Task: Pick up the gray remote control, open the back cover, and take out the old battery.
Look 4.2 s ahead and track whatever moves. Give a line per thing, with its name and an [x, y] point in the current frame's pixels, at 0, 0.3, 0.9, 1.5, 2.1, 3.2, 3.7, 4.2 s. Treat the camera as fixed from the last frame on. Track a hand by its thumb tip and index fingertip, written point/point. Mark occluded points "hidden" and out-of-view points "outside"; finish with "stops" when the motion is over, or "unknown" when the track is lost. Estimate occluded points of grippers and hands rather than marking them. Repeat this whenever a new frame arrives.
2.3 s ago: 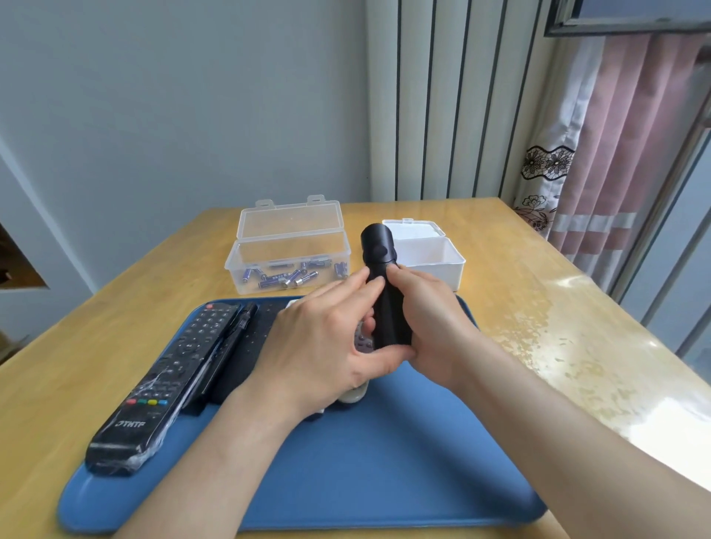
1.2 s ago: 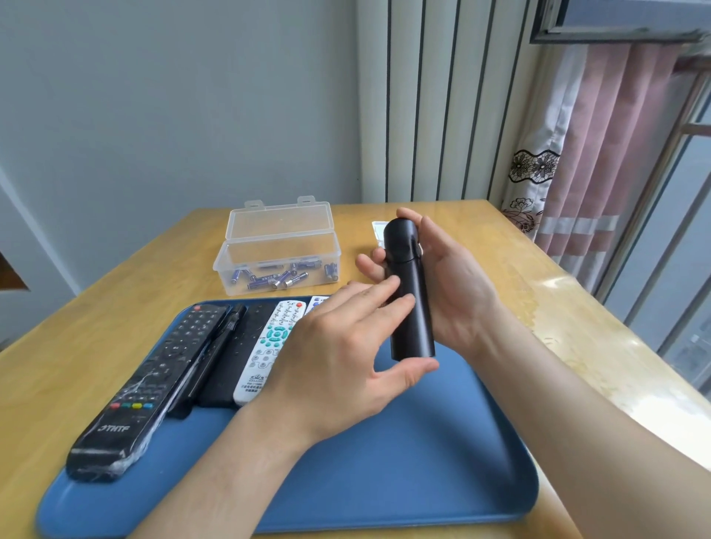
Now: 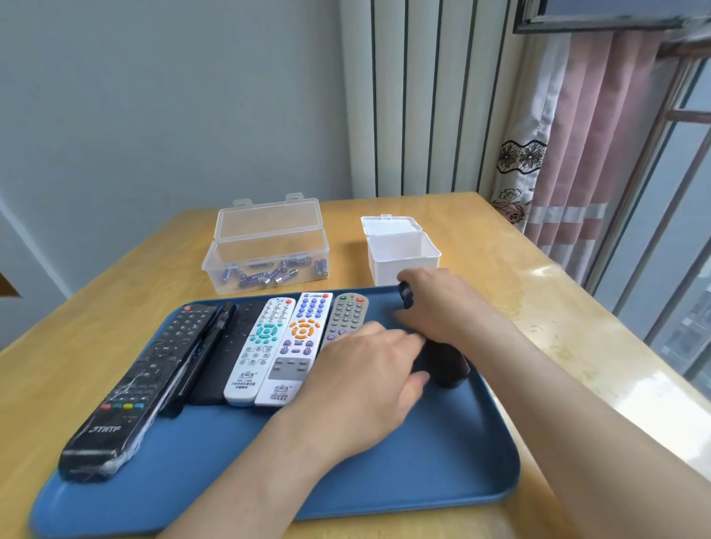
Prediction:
black remote control: [435, 345] [445, 351] [439, 384] stops
rounded gray remote with black back: [344, 322] [344, 322] [346, 319] [356, 272] [383, 267] [401, 251] [379, 271] [369, 279]
black battery cover with white label: hidden hidden hidden [363, 304] [379, 315] [384, 412] stops
black and gold battery: hidden hidden hidden hidden hidden [392, 276] [376, 298] [362, 305]
black and gold battery: hidden hidden hidden hidden hidden [402, 280] [385, 299] [375, 308]
left hand: [432, 364]/[426, 340] [431, 358]/[427, 337] [357, 318]/[356, 299] [354, 287]/[347, 250] [370, 309]/[356, 251] [404, 335]/[408, 342] [359, 313]/[361, 287] [357, 311]/[356, 285]
right hand: [402, 310]/[405, 290] [415, 299]/[416, 296] [352, 296]/[346, 314] [354, 275]/[325, 277] [382, 290]/[357, 289] [397, 256]/[378, 270] [382, 266]/[355, 284] [375, 276]/[346, 292]

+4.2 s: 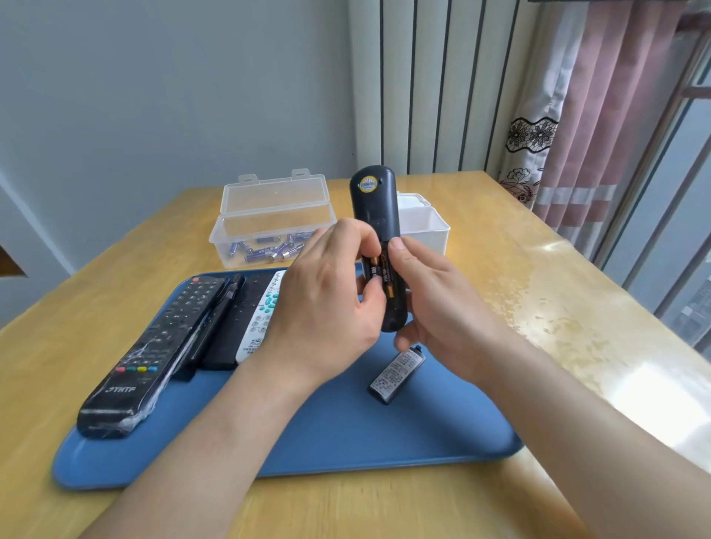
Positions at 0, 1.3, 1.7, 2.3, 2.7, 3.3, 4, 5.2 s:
rounded gray remote with black back: [380, 247] [379, 241] [371, 250] [383, 260] [364, 270] [384, 274] [401, 307] [422, 285]
black and gold battery: [374, 270] [379, 271] [372, 279] [380, 281] [347, 252] hidden hidden hidden
black and gold battery: [387, 275] [390, 270] [382, 276] [388, 281] [361, 282] [398, 259] [388, 268] [324, 256]
left hand: [369, 277]/[368, 249] [381, 285]/[385, 246] [377, 286]/[376, 266] [395, 286]/[395, 270] [314, 219]/[333, 212] [382, 272]/[378, 262] [391, 278]/[384, 242] [324, 247]/[346, 227]
right hand: [387, 242]/[357, 259] [390, 251]/[362, 260] [381, 260]/[348, 261] [390, 265]/[364, 269] [373, 268]/[344, 278] [401, 230]/[396, 243] [391, 238]/[352, 257] [419, 231]/[393, 251]

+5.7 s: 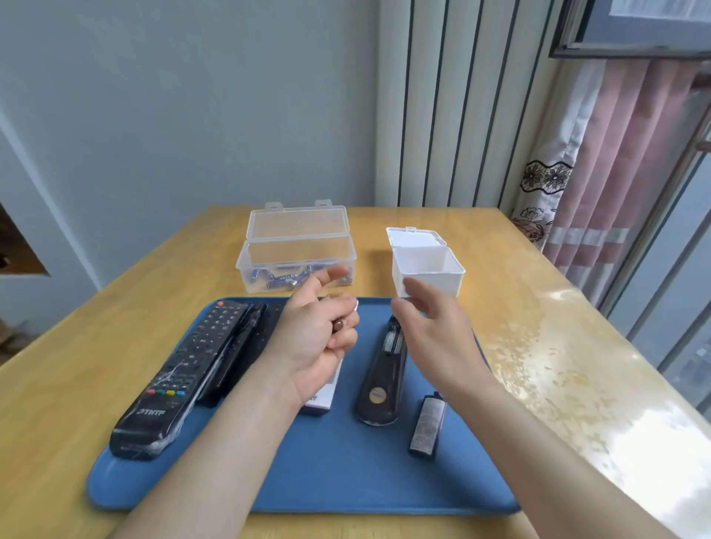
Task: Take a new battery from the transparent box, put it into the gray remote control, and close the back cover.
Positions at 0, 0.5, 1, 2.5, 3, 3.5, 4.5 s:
rounded gray remote with black back: [386, 369] [386, 369] [386, 369] [386, 369] [386, 369] [386, 369] [394, 339]
black and gold battery: [338, 325] [383, 280] [415, 249] hidden hidden hidden hidden
purple and silver battery: hidden hidden hidden hidden [302, 221] [332, 250] [379, 323]
purple and silver battery: hidden hidden hidden hidden hidden [310, 267] [351, 332]
left hand: [355, 302]/[354, 269] [416, 260]/[440, 252] [433, 229]/[432, 221] [301, 260]/[310, 256] [302, 226]/[304, 223] [319, 244]/[342, 251] [373, 320]/[371, 324]
right hand: [398, 297]/[397, 304] [411, 256]/[391, 258] [436, 243]/[418, 231] [322, 256]/[323, 250] [307, 229]/[315, 232] [342, 250]/[342, 259] [383, 301]/[376, 300]

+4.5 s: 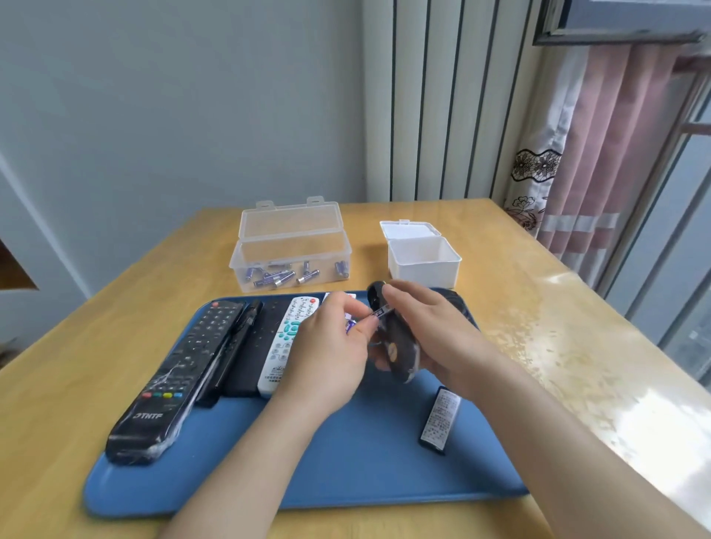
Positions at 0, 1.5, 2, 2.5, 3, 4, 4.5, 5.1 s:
rounded gray remote with black back: [393, 331] [399, 310] [371, 318] [354, 336] [363, 348] [380, 318] [406, 302] [380, 317]
purple and silver battery: [378, 315] [393, 288] [362, 274] [340, 288] [353, 301] [375, 283] [410, 268] [374, 280]
purple and silver battery: [350, 325] hidden [296, 285] hidden hidden [345, 285] [364, 292] [346, 290]
left hand: [372, 311]/[370, 316] [397, 299]/[398, 266] [369, 300]/[332, 225] [361, 301]/[359, 270] [346, 285]/[365, 289] [337, 287]/[364, 265] [370, 298]/[364, 273] [357, 293]/[364, 278]
right hand: [381, 292]/[373, 292] [399, 269]/[361, 277] [375, 279]/[339, 271] [354, 292]/[321, 291] [352, 313]/[326, 307] [371, 321]/[349, 270] [373, 296]/[374, 282] [377, 304]/[349, 279]

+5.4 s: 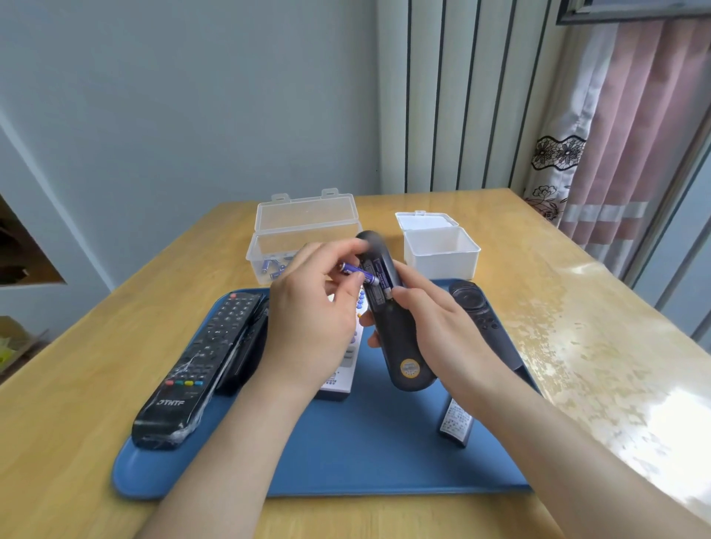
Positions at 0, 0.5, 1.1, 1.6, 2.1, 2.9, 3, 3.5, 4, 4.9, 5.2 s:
rounded gray remote with black back: [393, 313] [389, 309] [420, 307] [493, 291] [452, 310] [437, 301] [450, 290] [449, 316] [452, 324] [462, 319] [465, 318]
black battery cover with white label: [457, 421] [457, 421] [457, 421] [472, 403] [385, 292] [380, 317] [396, 319] [448, 341] [438, 345] [445, 339] [445, 340]
purple and silver battery: [383, 276] [378, 272] [404, 264] [473, 249] [417, 281] [392, 300] [411, 311] hidden hidden hidden hidden
purple and silver battery: [360, 273] [366, 269] [396, 269] [463, 250] [407, 285] [391, 311] [421, 317] hidden hidden hidden hidden
left hand: [356, 270]/[371, 242] [377, 271]/[367, 238] [392, 277]/[390, 259] [495, 424]/[482, 359] [392, 286]/[406, 263] [380, 292]/[377, 268] [391, 296]/[392, 276] [444, 318]/[434, 294] [442, 343]/[432, 301] [444, 337]/[433, 293] [445, 341]/[435, 293]
right hand: [394, 289]/[360, 269] [389, 284]/[357, 259] [399, 282]/[375, 271] [465, 261]/[451, 252] [425, 328]/[399, 275] [431, 268]/[426, 273] [439, 242]/[426, 261] [433, 255]/[414, 269] [427, 256]/[412, 276] [432, 249]/[410, 264] [436, 247]/[417, 265]

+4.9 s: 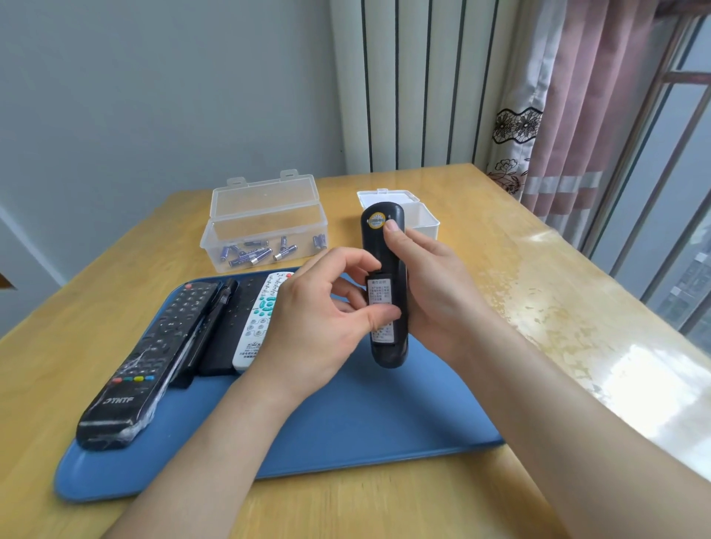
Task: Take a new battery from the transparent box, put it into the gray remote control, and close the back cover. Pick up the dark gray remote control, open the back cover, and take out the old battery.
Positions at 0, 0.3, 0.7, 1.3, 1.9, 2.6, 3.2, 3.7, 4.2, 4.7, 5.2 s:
rounded gray remote with black back: [387, 284] [389, 284] [371, 271] [378, 262] [419, 303] [376, 264] [376, 264] [376, 264] [376, 264] hidden hidden
black battery cover with white label: [381, 309] [382, 311] [369, 306] [373, 282] hidden hidden hidden hidden hidden hidden hidden
dark gray remote with white face and orange buttons: [289, 340] [289, 340] [289, 340] [289, 340] [289, 340] [302, 286] [315, 251] [322, 250] [328, 269] [367, 249] [368, 241]
dark gray battery cover: hidden hidden hidden hidden hidden hidden [325, 306] [340, 307] [347, 313] [383, 289] [367, 275]
left hand: [397, 310]/[383, 267] [398, 315]/[386, 267] [383, 302]/[345, 261] [376, 283]/[361, 262] [442, 351]/[437, 313] [345, 327]/[316, 300] [334, 249]/[345, 240] [328, 257]/[351, 249] [334, 259]/[359, 267] [388, 293]/[379, 238] [374, 280]/[377, 290]
right hand: [382, 223]/[362, 240] [386, 221]/[367, 241] [372, 229]/[357, 231] [382, 249]/[393, 228] [426, 290]/[420, 268] [357, 318]/[350, 306] [341, 264]/[356, 225] [332, 267]/[310, 274] [326, 273]/[310, 281] [370, 261]/[353, 260] [397, 233]/[358, 250]

